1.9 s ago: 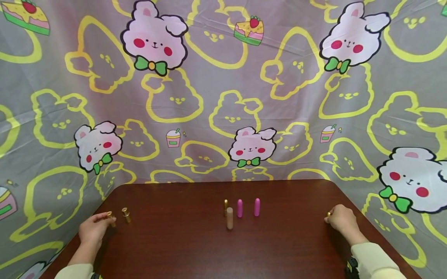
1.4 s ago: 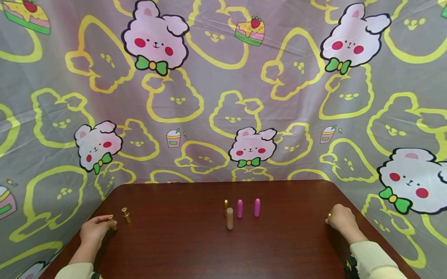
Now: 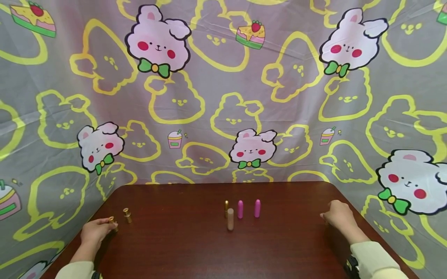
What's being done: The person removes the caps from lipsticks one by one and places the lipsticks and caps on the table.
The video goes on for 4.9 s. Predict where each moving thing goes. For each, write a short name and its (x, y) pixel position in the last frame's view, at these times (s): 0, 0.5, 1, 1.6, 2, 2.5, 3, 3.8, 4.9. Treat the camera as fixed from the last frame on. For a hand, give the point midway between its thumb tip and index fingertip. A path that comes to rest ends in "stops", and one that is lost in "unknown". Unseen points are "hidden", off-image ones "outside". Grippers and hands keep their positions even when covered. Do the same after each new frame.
pink lipstick: (257, 212) (257, 212) (257, 212) (257, 212) (257, 212) (257, 212) (259, 210) (263, 204) (254, 190)
pink lipstick cap: (258, 203) (258, 203) (258, 203) (258, 203) (258, 203) (258, 202) (261, 200) (267, 194) (264, 182)
left hand: (112, 225) (112, 226) (112, 226) (111, 226) (112, 226) (112, 225) (112, 225) (110, 214) (152, 179)
right hand: (325, 217) (311, 202) (280, 202) (261, 205) (258, 206) (256, 207) (259, 205) (265, 198) (261, 185)

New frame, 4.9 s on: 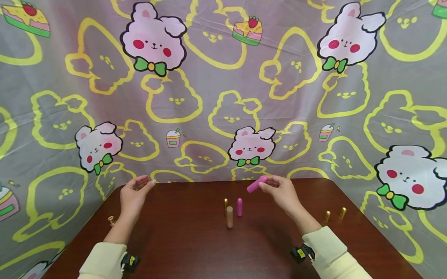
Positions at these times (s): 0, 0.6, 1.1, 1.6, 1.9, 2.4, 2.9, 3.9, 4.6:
pink lipstick: (253, 188) (245, 180) (241, 175) (238, 170) (235, 169) (231, 170) (230, 172) (229, 173) (223, 173)
pink lipstick cap: (263, 180) (257, 175) (254, 171) (251, 168) (249, 168) (245, 169) (244, 170) (243, 171) (247, 170)
left hand: (150, 178) (182, 174) (202, 171) (213, 170) (220, 170) (227, 172) (229, 173) (229, 174) (218, 173)
right hand: (260, 183) (254, 177) (251, 171) (248, 168) (247, 168) (243, 170) (241, 172) (239, 171) (250, 167)

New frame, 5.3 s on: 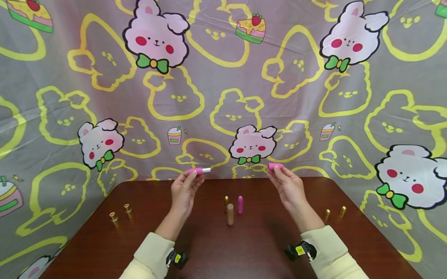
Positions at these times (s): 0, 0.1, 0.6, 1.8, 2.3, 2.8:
pink lipstick: (198, 171) (196, 171) (184, 175) (163, 186) (160, 188) (155, 191)
pink lipstick cap: (276, 167) (277, 167) (297, 167) (333, 180) (341, 188) (343, 198)
left hand: (195, 171) (193, 172) (183, 175) (164, 185) (161, 187) (157, 189)
right hand: (275, 165) (276, 166) (294, 167) (331, 179) (341, 189) (343, 200)

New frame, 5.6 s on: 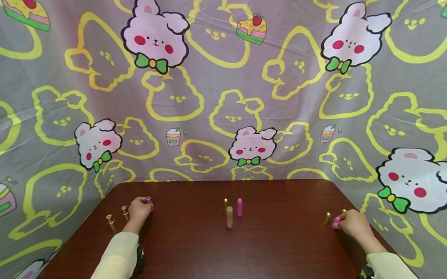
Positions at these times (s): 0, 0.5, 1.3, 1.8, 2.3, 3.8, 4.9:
beige lipstick: (229, 223) (229, 223) (229, 223) (229, 223) (229, 223) (229, 223) (232, 214)
beige lipstick cap: (229, 213) (229, 213) (229, 213) (229, 213) (229, 213) (229, 212) (235, 203)

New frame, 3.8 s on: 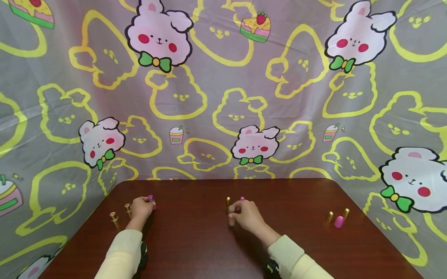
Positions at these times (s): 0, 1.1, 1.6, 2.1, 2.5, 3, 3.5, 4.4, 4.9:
beige lipstick: (232, 222) (234, 213) (235, 204) (236, 192) (235, 184) (234, 177) (233, 171) (230, 169) (228, 170)
beige lipstick cap: (232, 211) (238, 202) (242, 194) (245, 185) (247, 178) (246, 173) (246, 169) stops
left hand: (151, 205) (151, 196) (149, 187) (158, 174) (176, 170) (195, 166) (209, 166) (227, 169) (229, 170)
right hand: (229, 215) (235, 207) (239, 197) (244, 185) (246, 178) (246, 173) (247, 169) stops

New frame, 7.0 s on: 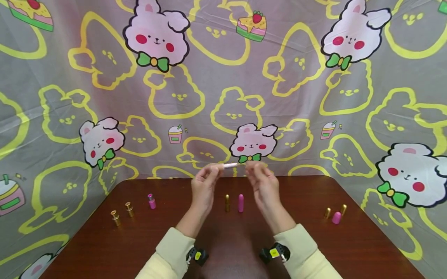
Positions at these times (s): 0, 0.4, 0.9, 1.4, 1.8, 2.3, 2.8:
beige lipstick: (208, 165) (199, 163) (193, 168) (184, 171) (175, 176) (170, 182) (171, 188)
beige lipstick cap: (264, 166) (277, 164) (283, 166) (292, 167) (297, 170) (300, 174) (303, 181)

